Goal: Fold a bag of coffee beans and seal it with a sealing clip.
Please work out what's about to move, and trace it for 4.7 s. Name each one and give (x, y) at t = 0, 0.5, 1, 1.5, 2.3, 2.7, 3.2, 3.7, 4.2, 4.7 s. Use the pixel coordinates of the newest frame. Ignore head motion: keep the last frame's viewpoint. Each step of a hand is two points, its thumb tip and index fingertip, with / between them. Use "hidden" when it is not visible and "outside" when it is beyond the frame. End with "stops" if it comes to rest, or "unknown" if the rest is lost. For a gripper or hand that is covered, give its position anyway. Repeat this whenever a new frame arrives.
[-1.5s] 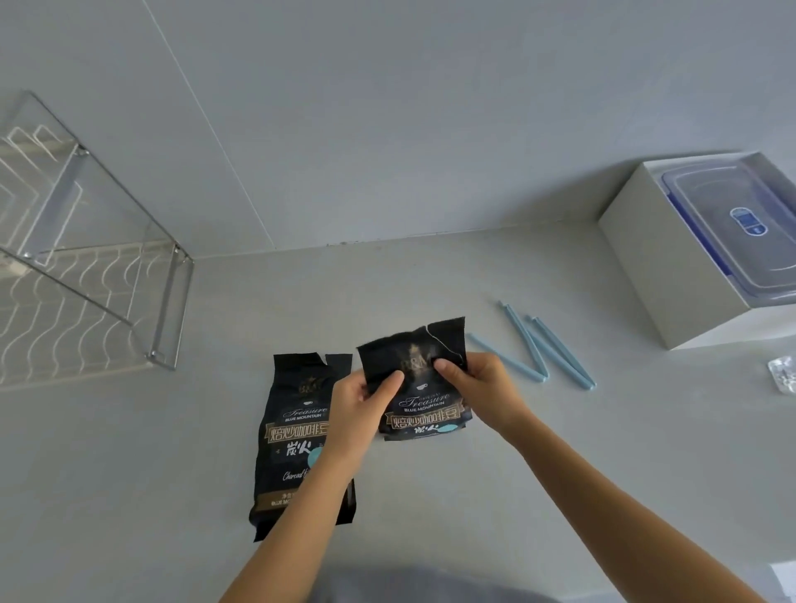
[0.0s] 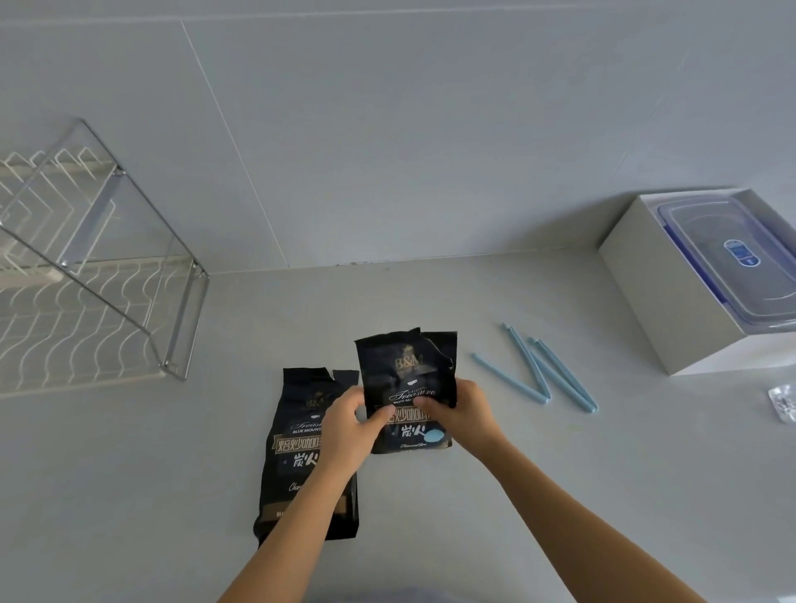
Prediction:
black coffee bean bag: (408, 393) (409, 390) (409, 396) (412, 421) (415, 422) (411, 417) (413, 423) (441, 419) stops
light blue sealing clip: (520, 370) (520, 370) (520, 370) (520, 370) (520, 370) (520, 370) (520, 370) (520, 370) (511, 395) (487, 365)
left hand: (393, 403)/(386, 395) (384, 380)/(385, 377) (393, 390)/(383, 355) (398, 410)/(388, 392) (401, 414)/(392, 404) (395, 407)/(390, 400) (398, 419)/(394, 398) (419, 418)/(418, 402) stops
right hand: (414, 399)/(423, 394) (450, 364)/(438, 390) (425, 375)/(423, 354) (423, 415)/(422, 386) (435, 398)/(428, 399) (428, 392)/(427, 391) (414, 401)/(414, 401) (495, 360)/(493, 353) (517, 418)/(523, 411) (506, 393)/(509, 387)

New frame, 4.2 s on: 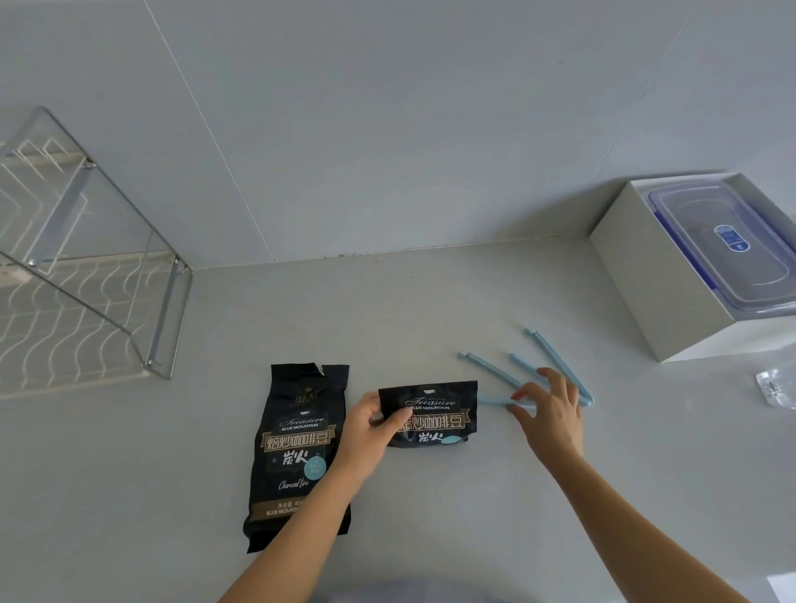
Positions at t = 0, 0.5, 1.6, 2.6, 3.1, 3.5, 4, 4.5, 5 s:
black coffee bean bag: (430, 414) (430, 414) (427, 418) (416, 426) (413, 424) (413, 425) (417, 422) (413, 421) (414, 430)
light blue sealing clip: (501, 387) (472, 358) (416, 392) (384, 396) (382, 397) (388, 404) (390, 400) (395, 405) (399, 413)
left hand: (407, 409)/(404, 397) (408, 406)/(406, 394) (410, 406)/(409, 390) (399, 418)/(402, 418) (390, 405)/(389, 391) (369, 401)/(364, 402) (369, 396)/(368, 403) (379, 384)/(398, 399) (378, 396)/(388, 408)
right hand: (508, 409)/(515, 402) (496, 385)/(498, 380) (445, 401)/(431, 369) (375, 401)/(375, 387) (367, 393)/(372, 393) (369, 396)/(374, 398) (370, 394)/(375, 391) (389, 386)/(394, 395) (373, 406)/(379, 397)

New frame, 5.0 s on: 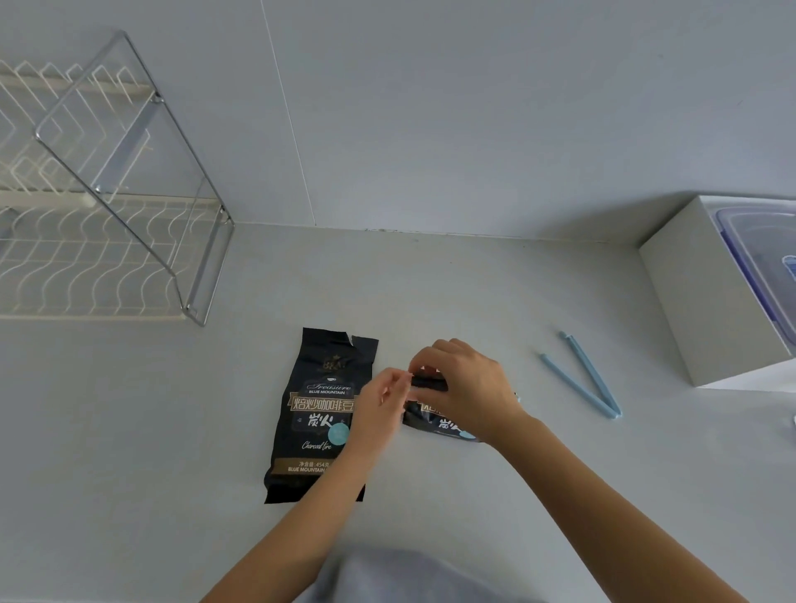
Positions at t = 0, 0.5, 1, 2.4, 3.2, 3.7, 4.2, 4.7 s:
black coffee bean bag: (444, 414) (444, 418) (450, 411) (475, 427) (454, 438) (441, 430) (442, 431) (462, 417)
light blue sealing clip: (460, 393) (460, 401) (444, 393) hidden (457, 426) (440, 423) (438, 420) (459, 410)
left hand: (411, 374)/(418, 388) (413, 379)/(419, 392) (408, 380)/(418, 374) (502, 419)/(477, 416) (482, 407)/(452, 404) (459, 399)/(456, 392) (431, 416)/(437, 409) (414, 423)/(420, 392)
right hand: (408, 383)/(414, 376) (413, 384)/(423, 395) (442, 372)/(436, 367) (485, 386)/(481, 409) (482, 383)/(471, 398) (465, 395)/(475, 401) (434, 399)/(437, 397) (467, 397)/(471, 396)

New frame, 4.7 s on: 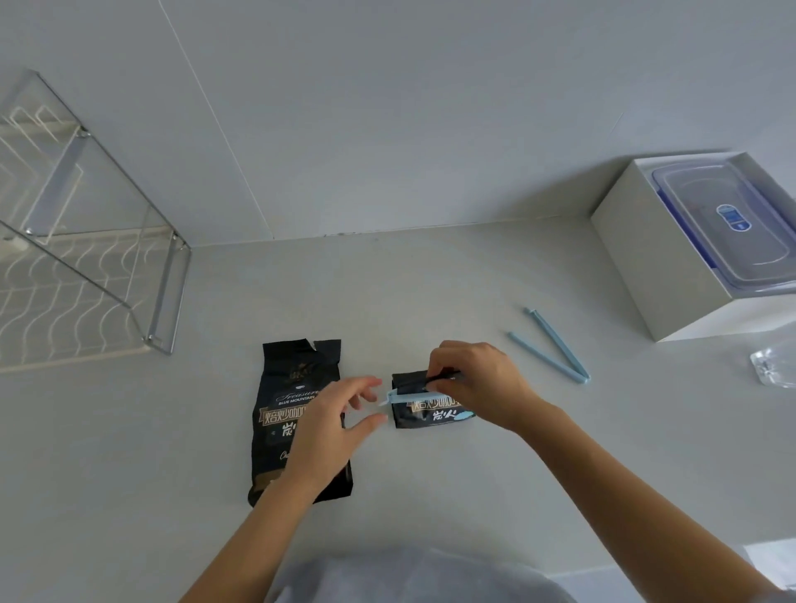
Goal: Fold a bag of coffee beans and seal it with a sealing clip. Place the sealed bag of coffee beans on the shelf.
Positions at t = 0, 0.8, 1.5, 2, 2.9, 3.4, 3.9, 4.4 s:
black coffee bean bag: (430, 403) (428, 406) (425, 415) (432, 397) (308, 325) outside outside outside
light blue sealing clip: (427, 397) (421, 399) (418, 405) (429, 386) (318, 294) outside outside outside
left hand: (386, 416)/(386, 385) (402, 402)/(388, 392) (420, 400)/(405, 400) (407, 375)/(414, 374) (274, 346)/(275, 324) outside outside outside
right hand: (433, 383)/(437, 382) (424, 383)/(426, 382) (417, 395)/(421, 400) (459, 398)/(456, 357) (351, 340)/(348, 318) outside outside outside

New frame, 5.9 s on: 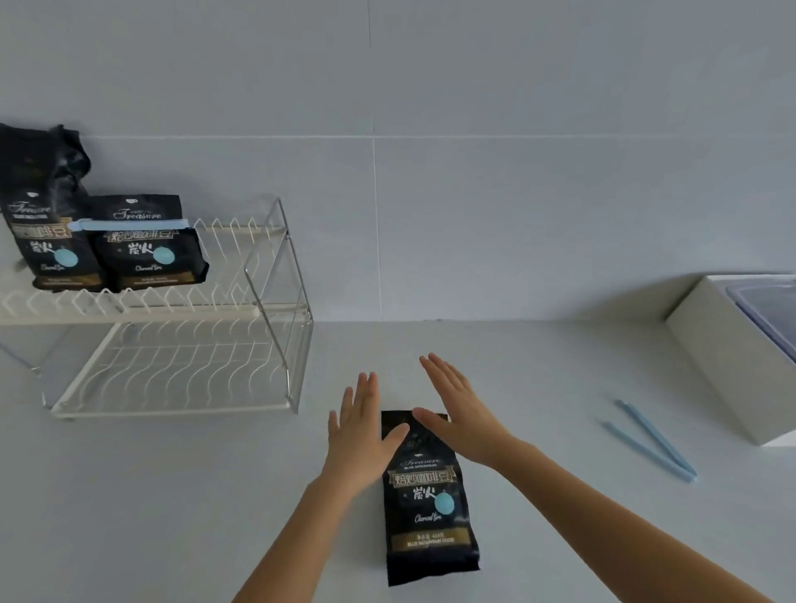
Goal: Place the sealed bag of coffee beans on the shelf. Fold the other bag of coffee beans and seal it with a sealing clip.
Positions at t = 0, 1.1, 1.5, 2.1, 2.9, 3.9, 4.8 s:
black coffee bean bag: (425, 495) (460, 436) (472, 430) (488, 451) (493, 447) (495, 473) (492, 475)
left hand: (406, 417)/(368, 368) (457, 412)/(461, 403) (469, 404)/(479, 410) (487, 415)/(489, 431) (493, 439)/(470, 418) (493, 446)/(497, 444) (499, 458)/(488, 442)
right hand: (412, 407)/(422, 355) (491, 425)/(489, 413) (512, 416)/(507, 412) (532, 426)/(527, 423) (542, 430)/(540, 418) (547, 442)/(543, 438) (543, 436)/(545, 453)

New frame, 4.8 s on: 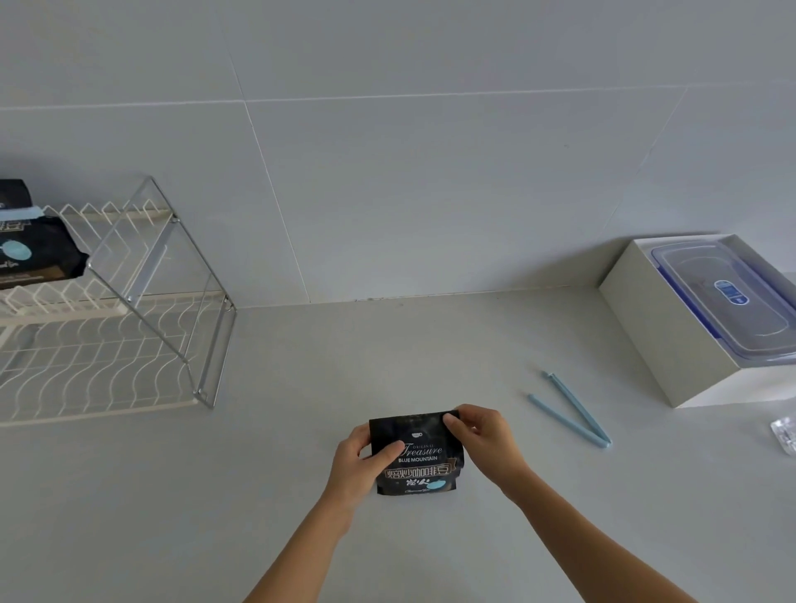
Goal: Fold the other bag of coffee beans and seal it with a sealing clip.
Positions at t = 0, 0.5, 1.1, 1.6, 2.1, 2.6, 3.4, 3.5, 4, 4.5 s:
light blue sealing clip: (573, 415) (573, 415) (573, 415) (520, 414) (460, 407) (435, 410) (404, 417) stops
left hand: (400, 444)/(393, 427) (406, 430)/(402, 422) (412, 427)/(403, 421) (414, 429)/(410, 425) (414, 429)/(409, 422) (414, 429)/(410, 419) stops
right hand: (446, 417)/(447, 435) (432, 425)/(428, 420) (549, 412)/(561, 392) (530, 434)/(526, 427) (476, 414)/(471, 407) (452, 412)/(445, 393) (426, 417)/(412, 397) (426, 419)/(413, 396) (434, 421)/(425, 384) (431, 424)/(424, 380)

